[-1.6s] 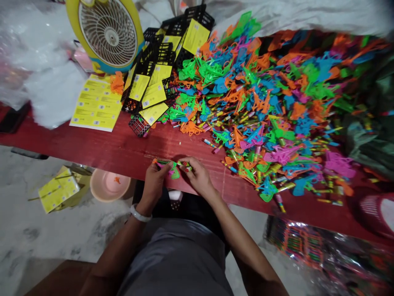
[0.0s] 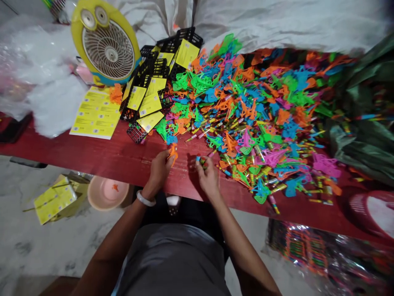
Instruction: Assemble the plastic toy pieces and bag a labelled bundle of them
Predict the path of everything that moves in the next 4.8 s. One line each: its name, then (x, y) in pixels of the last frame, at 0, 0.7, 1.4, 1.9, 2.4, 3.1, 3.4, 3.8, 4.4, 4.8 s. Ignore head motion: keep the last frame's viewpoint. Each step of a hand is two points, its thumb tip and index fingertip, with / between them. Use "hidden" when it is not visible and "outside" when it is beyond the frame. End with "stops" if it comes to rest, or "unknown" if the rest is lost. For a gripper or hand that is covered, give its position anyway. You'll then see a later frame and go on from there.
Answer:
orange toy gun: (173, 151) (171, 167) (171, 165) (248, 133) stops
blue toy gun: (171, 139) (171, 139) (171, 139) (176, 151) (172, 166) (175, 173) (175, 173) (175, 175) hidden hidden
green toy gun: (162, 129) (162, 129) (162, 129) (162, 129) (162, 129) (162, 129) (162, 129) (162, 129) (164, 138) (170, 162)
small yellow patterned tube: (201, 161) (188, 169) (185, 174) hidden hidden hidden hidden hidden hidden hidden
left hand: (174, 157)/(176, 155) (179, 164)/(178, 163) (181, 163)/(179, 167) (177, 158)/(182, 148) (172, 161)/(176, 165) (180, 166)/(177, 174) (180, 166)/(177, 172) (182, 168)/(177, 173) (169, 142)/(165, 142) (165, 168)/(167, 166)
right hand: (196, 161)/(196, 160) (184, 171)/(182, 165) (187, 178)/(180, 171) (204, 157)/(202, 150) (181, 172)/(179, 169) (185, 170)/(182, 167) (185, 171)/(182, 167) (185, 177)/(182, 172) (238, 155)/(244, 144) (179, 165)/(174, 155)

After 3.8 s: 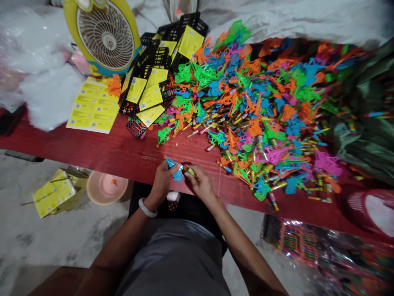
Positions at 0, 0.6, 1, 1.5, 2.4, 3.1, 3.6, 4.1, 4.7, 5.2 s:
green toy gun: (163, 135) (165, 132) (172, 158) (170, 161) (175, 168) (230, 139) hidden hidden hidden hidden
orange toy gun with green insert: hidden hidden (172, 145) (172, 145) (172, 145) (173, 146) (166, 155) (170, 162) (169, 165) (171, 171)
left hand: (182, 164)/(177, 169) (169, 137)/(165, 137) (165, 164)/(167, 162) (174, 160)/(173, 156) (181, 164)/(178, 165) (183, 154)/(182, 149) (170, 159)/(162, 147) (165, 165)/(167, 156) (173, 164)/(172, 160) (177, 165)/(175, 162)
right hand: (186, 173)/(182, 168) (241, 152)/(248, 140) (180, 161)/(174, 150) (177, 166)/(177, 162) (185, 165)/(182, 162) (237, 152)/(242, 140) (188, 135)/(191, 131) (184, 156)/(182, 153) (173, 168)/(178, 166) (181, 166)/(178, 164)

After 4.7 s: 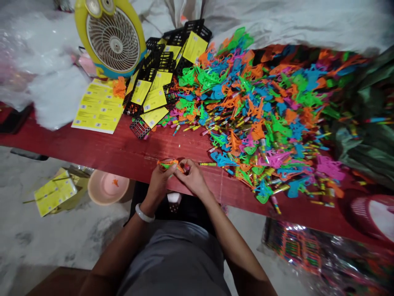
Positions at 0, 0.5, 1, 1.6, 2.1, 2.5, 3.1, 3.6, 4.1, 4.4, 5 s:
orange toy gun with green insert: (173, 165) (176, 170) (175, 171) (179, 170) hidden hidden hidden hidden hidden hidden hidden
bunch of small patterned tubes: hidden hidden hidden hidden hidden hidden (185, 127) (179, 147) (176, 150) (173, 152) (179, 153)
left hand: (176, 164)/(175, 161) (180, 165)/(178, 163) (179, 164)/(177, 163) (185, 165)/(183, 165) (184, 149)/(186, 139) (179, 141)/(179, 127) (177, 130)/(179, 124) (169, 155)/(172, 146) (167, 160)/(170, 153) stops
right hand: (175, 168)/(180, 167) (184, 167)/(180, 165) (184, 167)/(182, 167) (190, 171)/(188, 171) (209, 167)/(202, 162) (204, 140)/(196, 131) (195, 126)/(189, 123) (192, 152)/(185, 142) (185, 155)/(182, 156) (176, 145)/(175, 142) (187, 153)/(184, 150)

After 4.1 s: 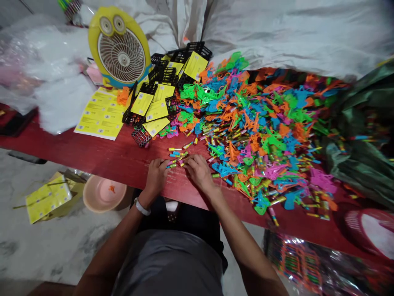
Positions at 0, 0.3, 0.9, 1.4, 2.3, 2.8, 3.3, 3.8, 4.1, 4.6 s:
bunch of small patterned tubes: (177, 158) (173, 160) (179, 162) (175, 163) (176, 166) (173, 170) (189, 155) (170, 151) (185, 164) (182, 165)
left hand: (167, 167)/(170, 161) (167, 168)/(170, 161) (167, 168)/(169, 162) (166, 168)/(169, 163) (166, 169)/(169, 167) (168, 167)/(172, 166) (178, 158)/(178, 159) (165, 152)/(169, 150) (188, 136)/(191, 126) (223, 111)/(249, 105)
right hand: (185, 164)/(182, 164) (177, 153)/(176, 151) (187, 161)/(185, 159) (186, 162)/(180, 158) (175, 169)/(178, 167) (178, 170)/(173, 164) (185, 157)/(188, 159) (173, 149)/(171, 147) (183, 166)/(182, 158) (181, 169)/(179, 160)

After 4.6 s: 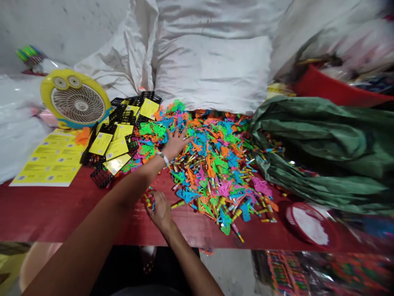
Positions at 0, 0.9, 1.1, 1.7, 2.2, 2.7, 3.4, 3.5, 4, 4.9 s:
bunch of small patterned tubes: (150, 200) (182, 178) (184, 178) (178, 186) (173, 196) (176, 199) (171, 213) (171, 214) (164, 223) (164, 236)
orange toy gun with green insert: hidden hidden hidden (151, 200) (151, 200) (151, 200) (151, 213) (153, 214) (146, 224) (145, 226)
left hand: (177, 143)/(195, 137) (158, 158)/(173, 152) (151, 166)/(166, 162) (134, 185)/(146, 183) (123, 197)/(131, 189) (109, 192)/(111, 187) (146, 216)/(147, 210) (145, 217)/(146, 211) (148, 218)/(149, 215) (151, 219)/(150, 220)
right hand: (148, 205)/(146, 194) (177, 176)/(177, 171) (179, 176)/(180, 172) (171, 186)/(174, 181) (165, 198)/(169, 192) (166, 200)/(169, 194) (163, 215)/(163, 208) (164, 216)/(165, 209) (153, 225)/(159, 220) (160, 237)/(153, 231)

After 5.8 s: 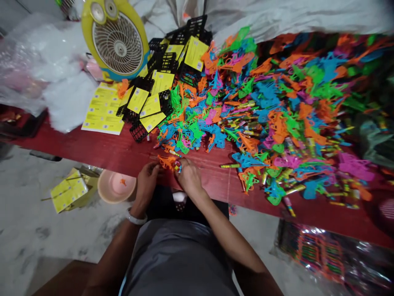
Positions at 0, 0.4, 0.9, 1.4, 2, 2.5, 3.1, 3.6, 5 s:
bunch of small patterned tubes: (179, 167) (196, 176) (201, 177) (197, 183) (306, 145) (176, 158) (198, 158) (195, 165) (208, 166)
orange toy gun: (167, 162) (176, 169) (178, 176) (180, 178) (278, 124) hidden hidden hidden hidden
blue toy gun: hidden hidden hidden hidden (166, 132) (158, 141) (179, 157) (180, 159) (184, 165)
left hand: (160, 164)/(160, 163) (175, 168)/(173, 167) (187, 171)/(185, 171) (188, 170)/(184, 175) (165, 141)/(160, 137) (158, 144)/(157, 143) (175, 157)/(172, 153) (178, 156)/(176, 159) (181, 155)/(179, 154)
right hand: (177, 170)/(175, 162) (185, 174)/(187, 171) (188, 177)/(193, 174) (191, 182)/(190, 179) (284, 136)/(286, 135) (179, 157)/(175, 155) (184, 159)/(191, 162) (181, 165)/(185, 164) (193, 167)/(194, 160)

